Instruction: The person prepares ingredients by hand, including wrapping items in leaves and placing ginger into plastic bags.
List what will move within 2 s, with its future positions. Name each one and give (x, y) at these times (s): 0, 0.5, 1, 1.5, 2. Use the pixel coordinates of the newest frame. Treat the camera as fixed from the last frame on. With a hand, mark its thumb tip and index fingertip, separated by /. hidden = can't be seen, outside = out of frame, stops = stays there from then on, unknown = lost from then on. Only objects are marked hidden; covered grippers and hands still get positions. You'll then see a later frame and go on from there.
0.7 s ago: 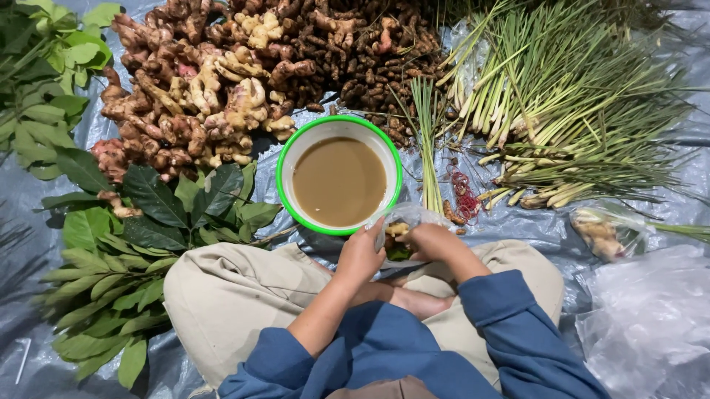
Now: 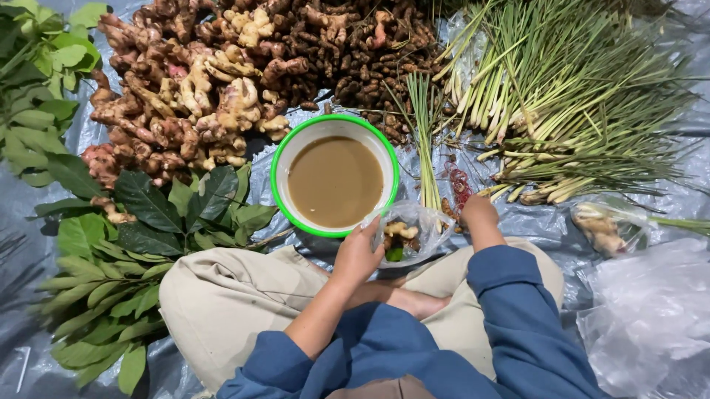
right hand: (466, 211)/(471, 211) (467, 208)/(471, 212) (440, 209)/(449, 209) (442, 211)/(448, 211) (452, 203)/(452, 201)

